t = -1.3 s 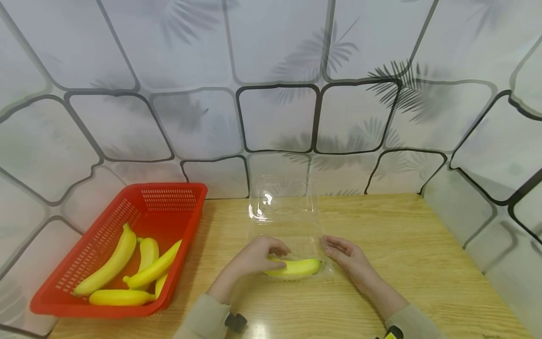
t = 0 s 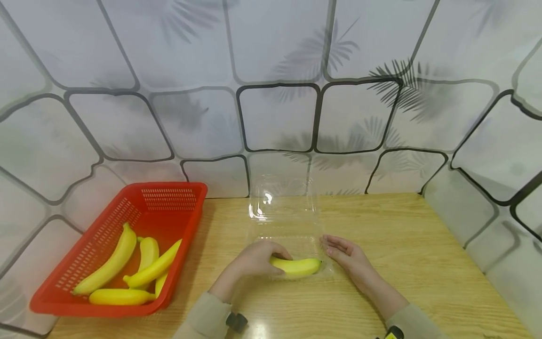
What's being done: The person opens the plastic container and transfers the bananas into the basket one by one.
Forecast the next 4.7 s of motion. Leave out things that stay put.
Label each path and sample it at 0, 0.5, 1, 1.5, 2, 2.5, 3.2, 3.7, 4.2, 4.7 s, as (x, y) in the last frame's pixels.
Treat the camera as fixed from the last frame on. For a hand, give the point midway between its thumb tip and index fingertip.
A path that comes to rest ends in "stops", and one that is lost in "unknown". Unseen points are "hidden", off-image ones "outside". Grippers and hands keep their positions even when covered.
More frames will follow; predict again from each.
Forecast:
yellow banana: (293, 267) (294, 268) (292, 266) (293, 264) (293, 261) (293, 258) (291, 254) (288, 251) (274, 246) (258, 241)
left hand: (287, 268) (287, 268) (287, 267) (289, 264) (290, 261) (290, 257) (288, 254) (284, 251) (271, 247) (255, 243)

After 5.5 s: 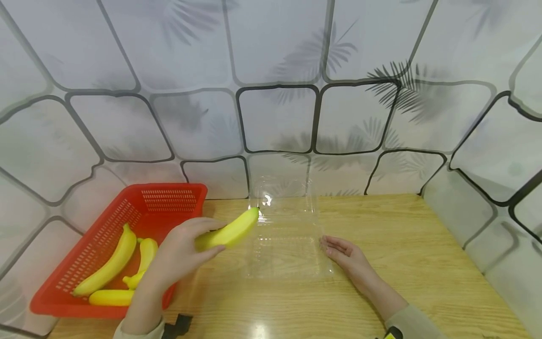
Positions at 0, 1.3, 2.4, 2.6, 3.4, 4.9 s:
yellow banana: (227, 234) (177, 234) (154, 240) (155, 243) (153, 252) (166, 234)
left hand: (225, 235) (180, 235) (150, 241) (150, 244) (150, 252) (159, 240)

